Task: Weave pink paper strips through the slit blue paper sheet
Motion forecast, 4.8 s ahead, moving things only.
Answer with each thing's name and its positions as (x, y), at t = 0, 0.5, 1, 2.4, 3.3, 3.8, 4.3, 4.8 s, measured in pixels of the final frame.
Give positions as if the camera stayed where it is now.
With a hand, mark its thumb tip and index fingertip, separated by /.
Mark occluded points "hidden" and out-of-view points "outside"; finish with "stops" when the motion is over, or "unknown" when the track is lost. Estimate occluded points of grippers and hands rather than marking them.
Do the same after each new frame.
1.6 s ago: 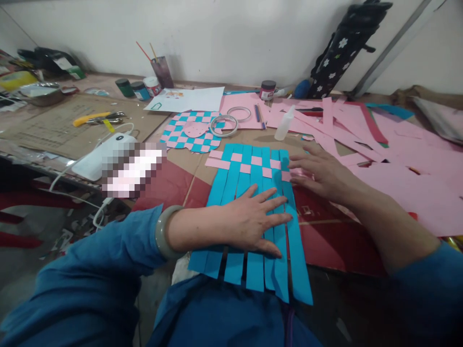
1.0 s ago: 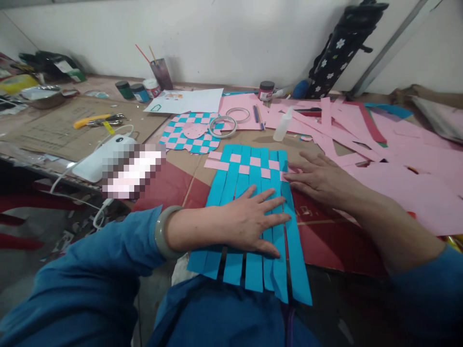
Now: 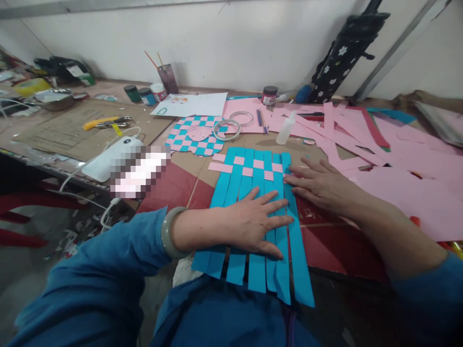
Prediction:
white double-sided tape roll: (226, 129) (226, 129) (226, 129) (226, 129) (226, 129) (226, 129) (245, 147) (279, 182)
right hand: (290, 188)/(280, 180) (287, 183)/(277, 175) (277, 179)/(269, 174) (316, 248)/(304, 232) (338, 228)/(322, 212) (292, 162)/(281, 159) (282, 159)/(274, 156) (291, 179)/(282, 182)

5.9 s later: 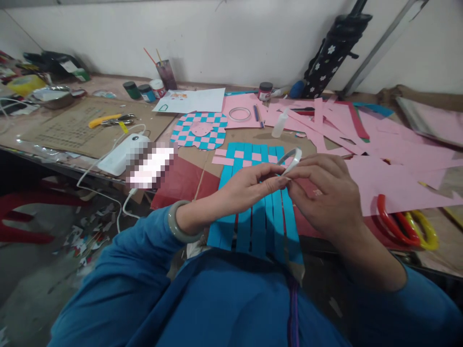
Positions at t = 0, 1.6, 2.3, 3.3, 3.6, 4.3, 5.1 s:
white double-sided tape roll: (289, 161) (241, 129) (231, 130) stops
small piece of white tape: hidden hidden (281, 180) (268, 180) (269, 182) (278, 182) (275, 189)
left hand: (289, 180)/(292, 178) (245, 133)/(249, 129) (278, 180)/(279, 186) (266, 182)/(267, 187) (268, 182)/(266, 187) (274, 184)/(272, 183) (278, 192)/(270, 196)

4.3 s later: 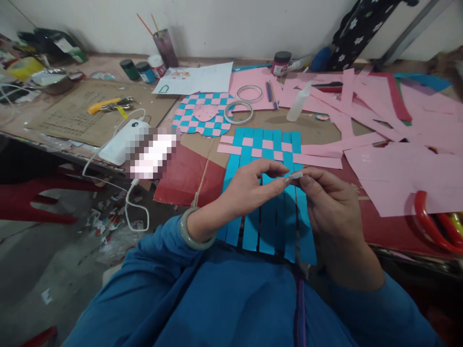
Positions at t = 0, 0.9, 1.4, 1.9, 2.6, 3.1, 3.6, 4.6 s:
small piece of white tape: (294, 175) (290, 183) (291, 181) (291, 186) (290, 189) (290, 190) (290, 189) (290, 193)
left hand: (289, 178)/(287, 177) (294, 188)/(284, 191) (291, 185)/(283, 189) (290, 190)/(289, 193) (303, 193)/(289, 195) (294, 192)/(291, 194) (300, 193)/(287, 194) (290, 195)/(290, 200)
right hand: (299, 177)/(291, 175) (290, 182)/(287, 187) (301, 188)/(301, 180) (293, 190)/(287, 188) (294, 191)/(288, 190) (294, 193)/(285, 189) (292, 192)/(284, 189) (293, 194)/(289, 196)

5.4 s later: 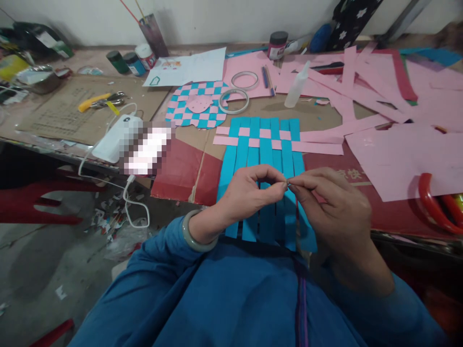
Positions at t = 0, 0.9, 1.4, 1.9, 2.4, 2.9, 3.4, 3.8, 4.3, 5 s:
small piece of white tape: (287, 183) (287, 180) (289, 180) (289, 182) (290, 184) (290, 184) (293, 189) stops
left hand: (289, 186)/(285, 188) (301, 184)/(286, 185) (301, 181)/(288, 185) (306, 184)/(287, 187) (304, 186)/(287, 188) (288, 184)/(289, 191) (288, 188)/(290, 199) (290, 189)/(292, 198) (292, 191)/(294, 199) (299, 189)/(291, 195)
right hand: (290, 182)/(285, 185) (290, 184)/(280, 181) (293, 180)/(284, 182) (292, 183)/(281, 184) (293, 184)/(285, 183) (293, 185)/(289, 187) (297, 186)/(297, 197) (298, 185)/(298, 195) (301, 189)/(299, 198) (298, 185)/(298, 193)

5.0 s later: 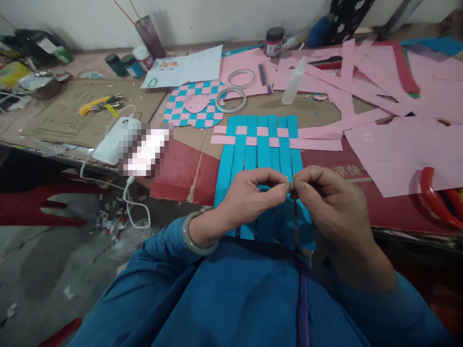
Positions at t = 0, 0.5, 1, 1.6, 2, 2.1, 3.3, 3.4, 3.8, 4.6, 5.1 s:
left hand: (295, 186)/(288, 192) (292, 180)/(285, 184) (296, 182)/(287, 185) (292, 183)/(287, 185) (284, 184)/(287, 195) (285, 184)/(286, 196) (286, 184)/(286, 195) (285, 183)/(287, 194) (285, 185)/(286, 195) stops
right hand: (294, 183)/(294, 190) (289, 186)/(279, 180) (293, 184)/(282, 182) (294, 185)/(286, 184) (291, 185)/(285, 184) (291, 185)/(284, 185) (298, 184)/(288, 191) (298, 184)/(289, 190) (296, 184)/(290, 193) stops

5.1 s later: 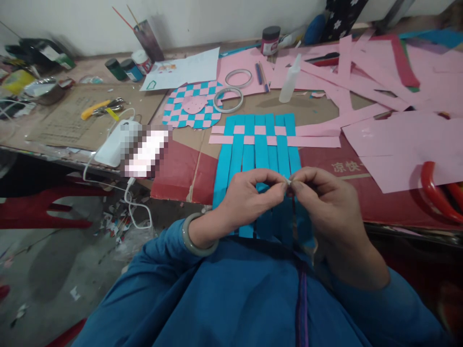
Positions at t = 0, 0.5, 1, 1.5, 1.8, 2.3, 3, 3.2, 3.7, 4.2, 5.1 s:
small piece of white tape: (289, 182) (285, 186) (284, 185) (284, 184) (286, 183) (285, 183) (286, 182) (286, 183) (285, 186) (288, 169) (292, 143)
left hand: (283, 186)/(287, 192) (280, 185)/(282, 194) (281, 186)/(281, 193) (283, 182)/(280, 191) (284, 185)/(281, 194) (284, 181)/(282, 190) (282, 184)/(281, 191) (283, 185)/(282, 192) (283, 187)/(281, 196) (284, 171)/(284, 178) (289, 147)/(289, 153)
right hand: (289, 182)/(290, 190) (289, 186)/(288, 193) (288, 184)/(288, 193) (288, 185)/(286, 194) (285, 185)/(289, 193) (285, 184)/(286, 192) (288, 180)/(286, 190) (286, 183)/(288, 191) (283, 186)/(288, 190) (288, 171)/(285, 174) (289, 145)/(295, 150)

